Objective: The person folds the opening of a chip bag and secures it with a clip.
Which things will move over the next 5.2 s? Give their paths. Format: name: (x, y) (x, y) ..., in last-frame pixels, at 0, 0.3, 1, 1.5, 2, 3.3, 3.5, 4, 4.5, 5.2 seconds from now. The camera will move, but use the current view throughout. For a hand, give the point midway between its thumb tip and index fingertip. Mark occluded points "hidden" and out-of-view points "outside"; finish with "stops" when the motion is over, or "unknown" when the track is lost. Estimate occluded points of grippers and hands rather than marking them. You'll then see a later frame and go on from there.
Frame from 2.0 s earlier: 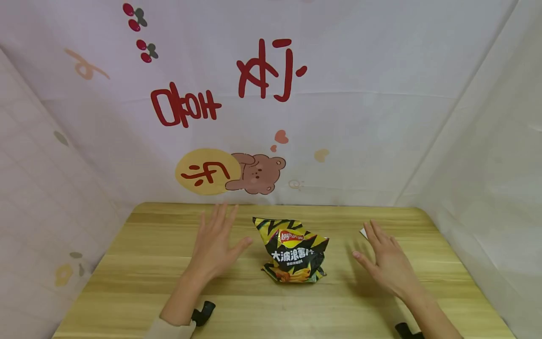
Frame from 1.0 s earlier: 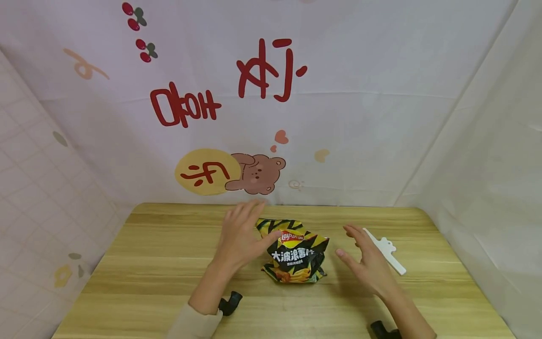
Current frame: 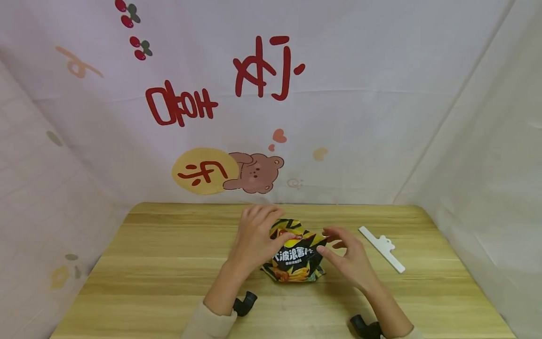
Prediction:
right hand: (321, 240) (318, 242) (318, 242) (321, 242) (323, 244) (325, 248) (325, 249) (325, 251) (321, 244) (318, 246)

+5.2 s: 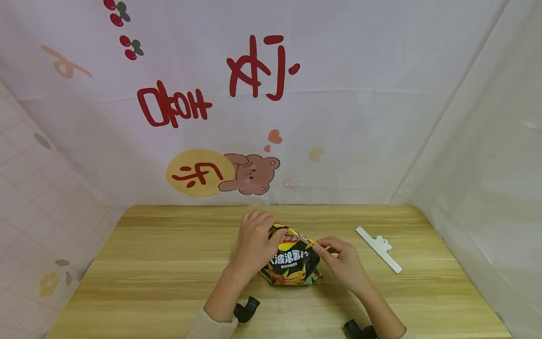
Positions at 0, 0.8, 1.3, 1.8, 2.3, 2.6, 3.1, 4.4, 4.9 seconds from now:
right hand: (315, 248) (315, 248) (322, 246) (349, 235) (370, 231) (376, 235) (379, 245) stops

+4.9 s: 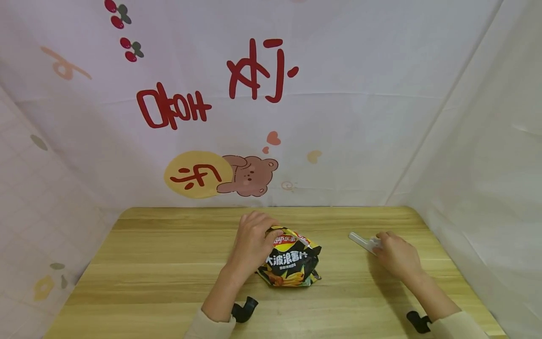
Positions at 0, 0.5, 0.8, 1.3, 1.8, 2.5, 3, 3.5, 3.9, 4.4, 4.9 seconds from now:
white bag clip: (375, 249) (375, 249) (374, 245) (369, 243) (358, 248) (351, 252) (347, 255) (342, 259) (339, 257) (331, 256) (325, 254)
right hand: (379, 246) (377, 248) (377, 244) (371, 243) (364, 249) (358, 250) (354, 254) (351, 258) (346, 256) (340, 254) (334, 252)

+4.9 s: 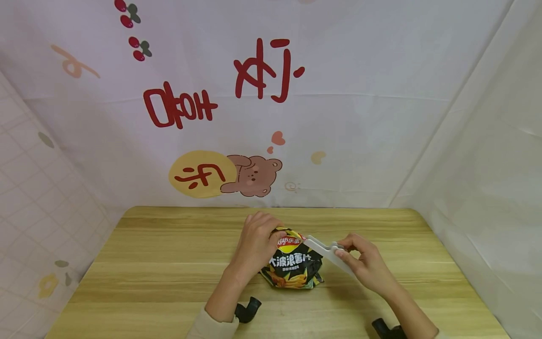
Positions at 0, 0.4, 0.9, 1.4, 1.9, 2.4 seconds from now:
white bag clip: (329, 254) (324, 251) (317, 244) (310, 239) (304, 237) (303, 236)
right hand: (338, 253) (332, 250) (325, 245) (319, 241) (313, 239) (311, 237)

